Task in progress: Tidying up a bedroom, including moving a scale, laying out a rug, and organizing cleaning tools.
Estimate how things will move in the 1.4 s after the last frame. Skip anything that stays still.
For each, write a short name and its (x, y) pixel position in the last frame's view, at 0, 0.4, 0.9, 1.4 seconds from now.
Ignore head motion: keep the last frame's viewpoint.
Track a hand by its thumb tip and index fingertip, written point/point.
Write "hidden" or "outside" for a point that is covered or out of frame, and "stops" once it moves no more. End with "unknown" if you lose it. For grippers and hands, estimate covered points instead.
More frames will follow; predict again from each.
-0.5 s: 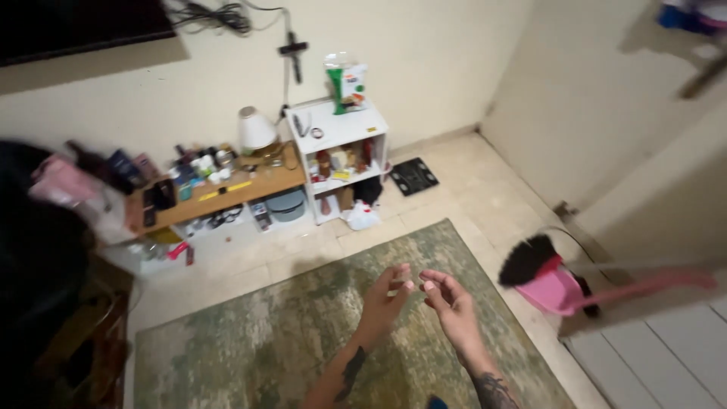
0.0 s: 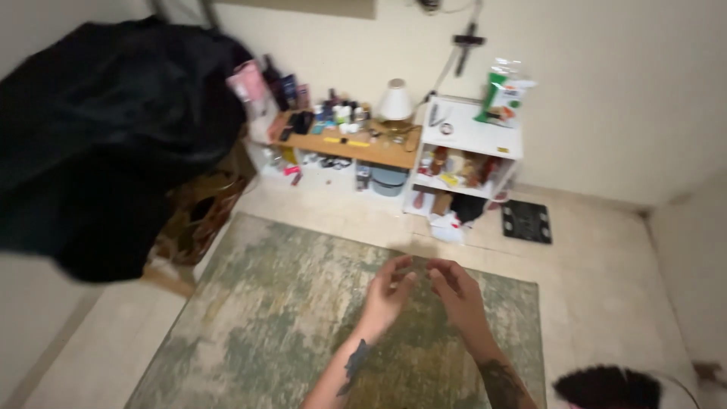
left hand: (411, 278)/(408, 261) (374, 289)/(366, 271) (327, 312)/(318, 292) (311, 322)/(302, 301)
right hand: (436, 274)/(430, 265) (391, 283)/(385, 273) (349, 301)/(343, 290) (346, 304)/(339, 289)

